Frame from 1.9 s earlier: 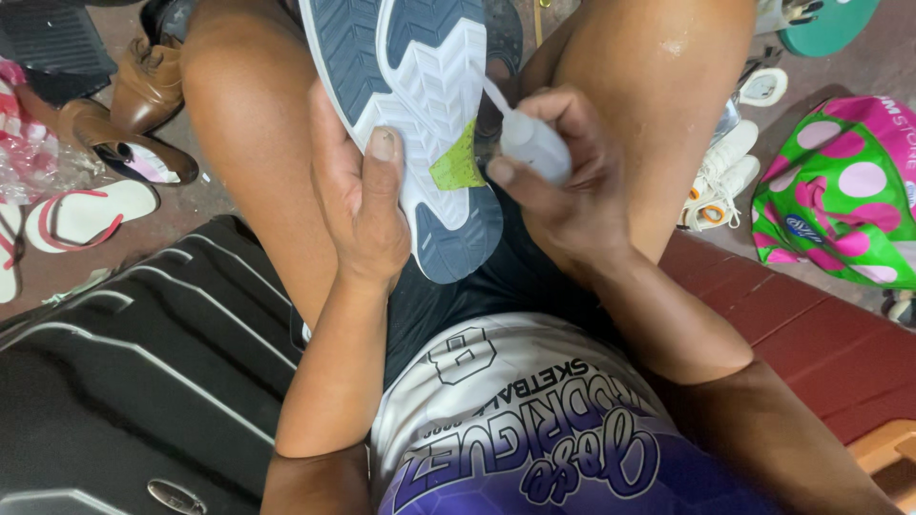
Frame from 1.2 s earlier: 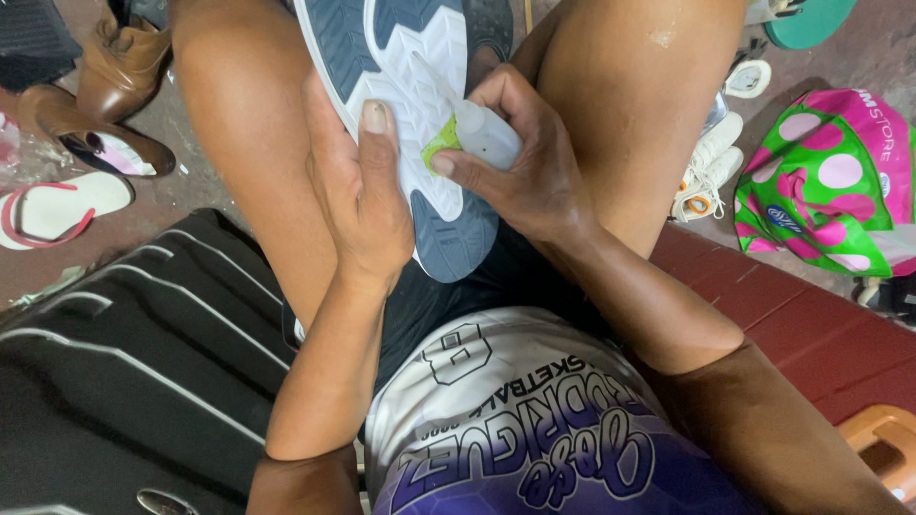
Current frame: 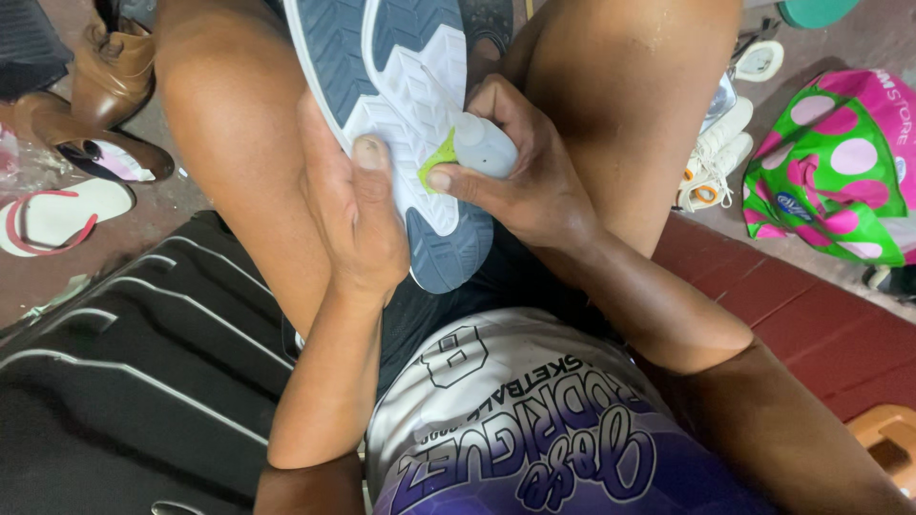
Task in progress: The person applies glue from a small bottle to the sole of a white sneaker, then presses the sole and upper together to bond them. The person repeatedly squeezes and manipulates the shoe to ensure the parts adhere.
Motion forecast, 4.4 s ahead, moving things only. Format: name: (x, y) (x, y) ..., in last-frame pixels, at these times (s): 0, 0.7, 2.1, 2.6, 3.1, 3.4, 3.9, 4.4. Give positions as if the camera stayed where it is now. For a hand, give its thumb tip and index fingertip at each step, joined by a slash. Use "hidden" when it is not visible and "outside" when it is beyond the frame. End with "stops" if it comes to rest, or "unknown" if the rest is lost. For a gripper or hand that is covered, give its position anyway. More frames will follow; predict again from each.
white sneaker with lime accents: (401, 122) (401, 122) (285, 108) (283, 158) (467, 212) (484, 201) (526, 162) (404, 100)
small translucent glue bottle: (482, 145) (483, 140) (571, 171) (680, 99) (753, 66) (719, 48) (651, 114) (601, 162)
left hand: (364, 149)/(351, 81) (360, 148)/(356, 78) (136, 176)/(202, 35) (121, 195)/(180, 36) (68, 237)/(92, 73) (500, 156)/(541, 89) (521, 98)/(479, 69) (329, 66)/(358, 95)
right hand: (428, 179)/(467, 143) (431, 176)/(463, 142) (523, 211)/(534, 193) (568, 159)/(625, 131) (629, 122)/(669, 94) (604, 89)/(628, 83) outside (528, 214)/(563, 165)

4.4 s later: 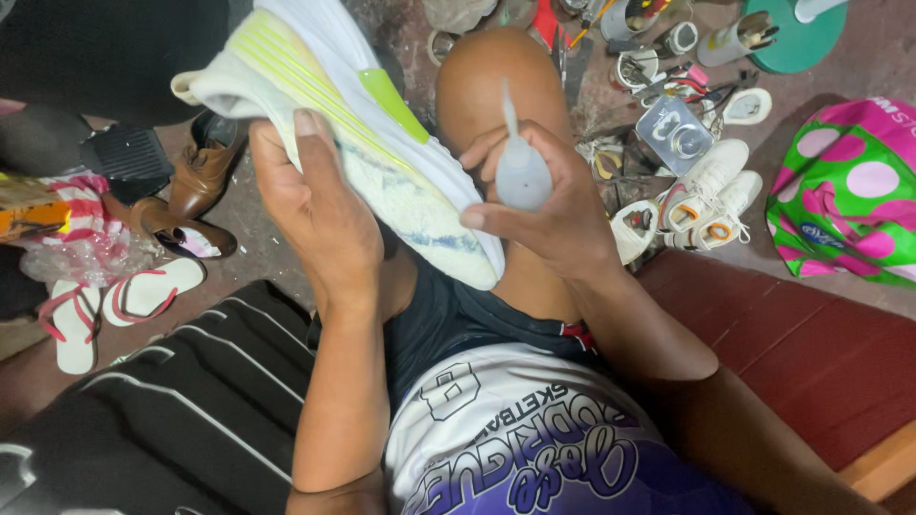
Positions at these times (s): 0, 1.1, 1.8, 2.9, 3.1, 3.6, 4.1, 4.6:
white sneaker with lime accents: (361, 143) (406, 243) (362, 244) (309, 203) (323, 211) stops
small translucent glue bottle: (522, 172) (497, 207) (520, 213) (514, 195) (517, 187) stops
left hand: (303, 125)/(330, 143) (392, 242)/(397, 218) (376, 262)/(368, 231) (318, 215)/(291, 192) (323, 220)/(298, 192) (323, 226)/(309, 199) (326, 225)/(322, 202) (329, 223)/(324, 203)
right hand: (470, 219)/(494, 178) (467, 244)/(478, 223) (510, 232)/(514, 195) (501, 212)/(508, 172) (506, 204)/(512, 165) (496, 203)/(512, 161) (499, 209)/(502, 160) (495, 208)/(497, 159)

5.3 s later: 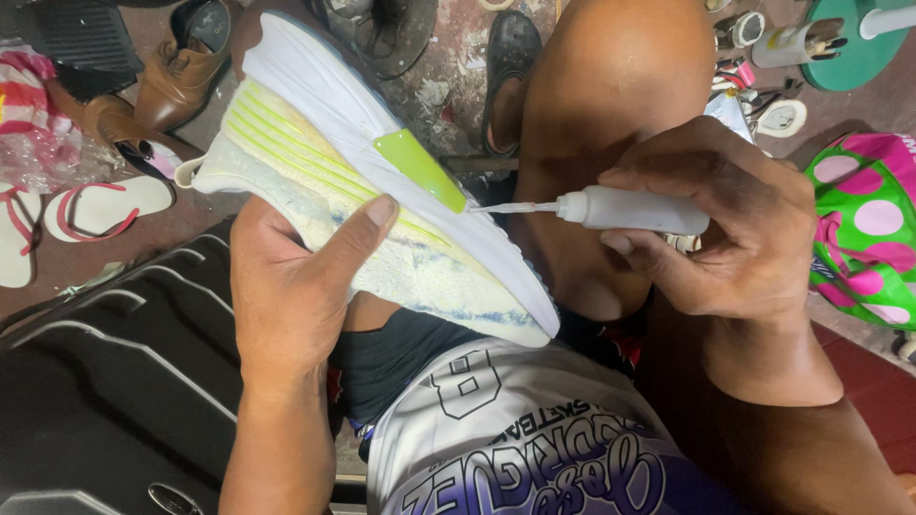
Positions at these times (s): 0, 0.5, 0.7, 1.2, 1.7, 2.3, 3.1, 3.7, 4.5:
white sneaker with lime accents: (372, 183) (371, 185) (369, 185) (369, 184) (368, 184) (365, 186) (367, 184) (366, 185) (431, 236)
small translucent glue bottle: (627, 210) (616, 212) (614, 212) (614, 211) (613, 210) (611, 208) (614, 208) (617, 209) (536, 221)
left hand: (381, 208)/(372, 171) (383, 210)/(372, 175) (382, 211)/(375, 177) (382, 212)/(372, 178) (382, 212)/(372, 178) (381, 210)/(371, 176) (381, 210)/(373, 177) (384, 213)/(376, 180) (441, 254)/(443, 226)
right hand: (605, 227)/(626, 176) (597, 230)/(612, 180) (594, 232)/(610, 178) (595, 227)/(605, 176) (598, 225)/(607, 171) (593, 226)/(606, 175) (590, 227)/(606, 173) (602, 229)/(615, 178) (516, 255)/(519, 209)

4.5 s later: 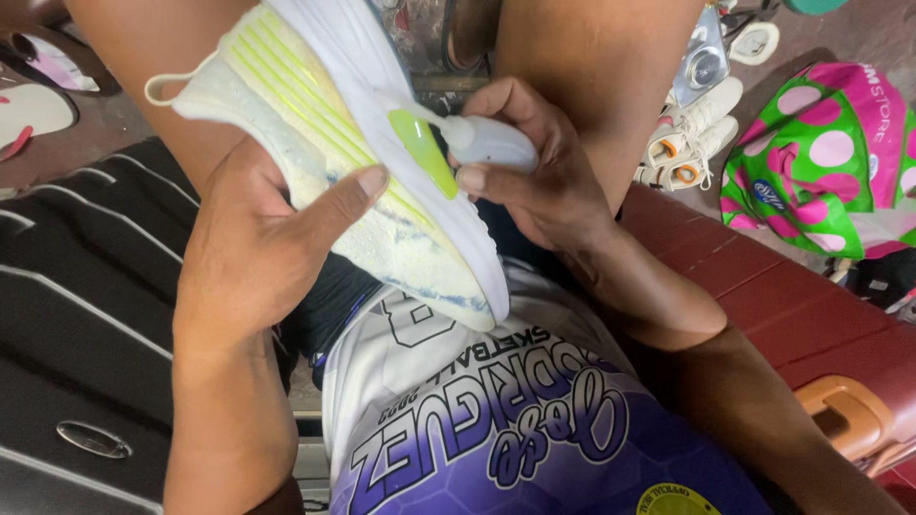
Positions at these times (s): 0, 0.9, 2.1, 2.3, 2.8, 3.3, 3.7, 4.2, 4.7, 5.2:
white sneaker with lime accents: (365, 157) (353, 153) (369, 150) (372, 150) (369, 147) (361, 145) (376, 154) (387, 157) (357, 156) (364, 165)
small translucent glue bottle: (487, 143) (465, 152) (472, 144) (472, 145) (500, 155) (529, 119) (492, 127) (510, 84) (576, 109) (563, 132)
left hand: (377, 177)/(379, 145) (376, 186)/(365, 146) (380, 173)/(375, 139) (382, 172)/(376, 141) (377, 185)/(368, 142) (366, 184)/(357, 138) (389, 195)/(379, 149) (395, 190)/(383, 139) (327, 156)/(345, 120) (325, 150)/(350, 118)
right hand: (464, 183)/(468, 130) (445, 204)/(442, 151) (451, 189)/(450, 146) (456, 189)/(452, 145) (479, 201)/(480, 156) (480, 149)/(500, 117) (440, 164)/(468, 125) (470, 120)/(473, 94) (549, 141)/(583, 84) (537, 149)/(569, 99)

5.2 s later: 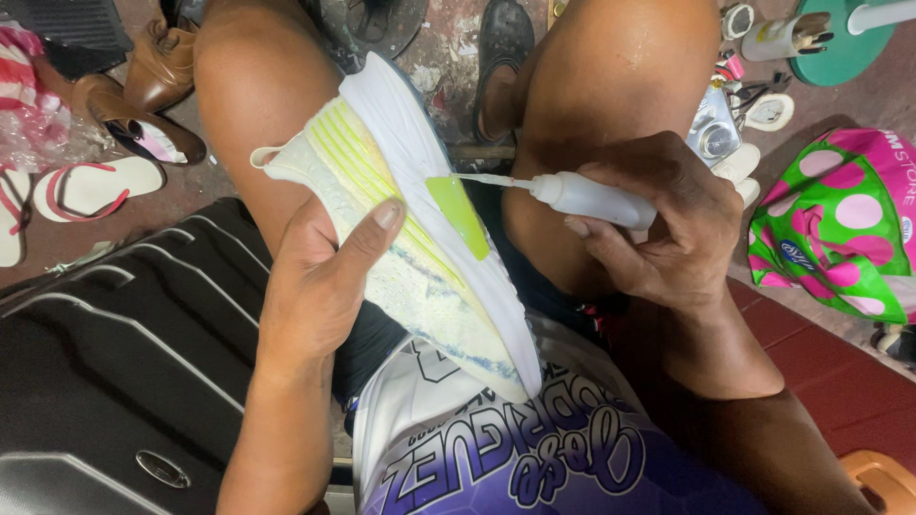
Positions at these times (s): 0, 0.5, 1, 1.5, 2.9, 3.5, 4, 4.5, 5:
white sneaker with lime accents: (418, 222) (419, 223) (420, 221) (421, 220) (415, 221) (399, 213) (392, 209) (406, 205) (387, 246)
small translucent glue bottle: (590, 199) (581, 204) (579, 205) (579, 204) (507, 177) (534, 185) (519, 194) (537, 171) (614, 205)
left hand: (388, 210)/(408, 183) (390, 210)/(410, 183) (393, 210)/(410, 183) (395, 208)/(411, 181) (414, 229)/(422, 189) (387, 241)/(405, 197) (387, 243)/(399, 190) (367, 225)/(383, 176) (311, 271)/(281, 69)
right hand: (566, 211)/(594, 173) (557, 214)/(586, 172) (554, 213)/(584, 169) (556, 212)/(583, 171) (457, 207)/(482, 170) (475, 237)/(497, 171) (451, 223)/(481, 184) (488, 198)/(486, 169) (575, 223)/(565, 195)

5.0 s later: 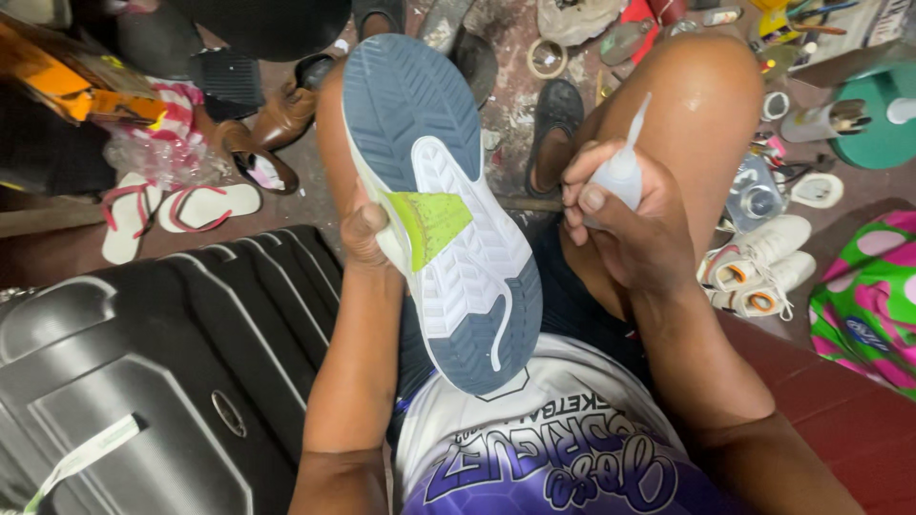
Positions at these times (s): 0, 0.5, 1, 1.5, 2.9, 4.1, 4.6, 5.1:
white sneaker with lime accents: (437, 215) (461, 173) (496, 160) (500, 166) (499, 170) (500, 188) (503, 164) (521, 132)
small translucent glue bottle: (615, 182) (607, 174) (584, 165) (587, 163) (591, 183) (634, 144) (639, 147) (624, 143)
left hand: (381, 211)/(380, 87) (414, 144)/(434, 76) (475, 153)/(489, 112) (486, 154)/(496, 119) (483, 126)/(496, 104) (464, 161)/(483, 123) (478, 207)/(487, 123) (533, 182)/(533, 135)
right hand: (584, 194)/(578, 176) (559, 192)/(556, 171) (538, 183)/(539, 154) (549, 178)/(547, 166) (545, 180)/(559, 160) (586, 155)/(600, 138) (597, 154)/(603, 141) (588, 143)/(589, 136)

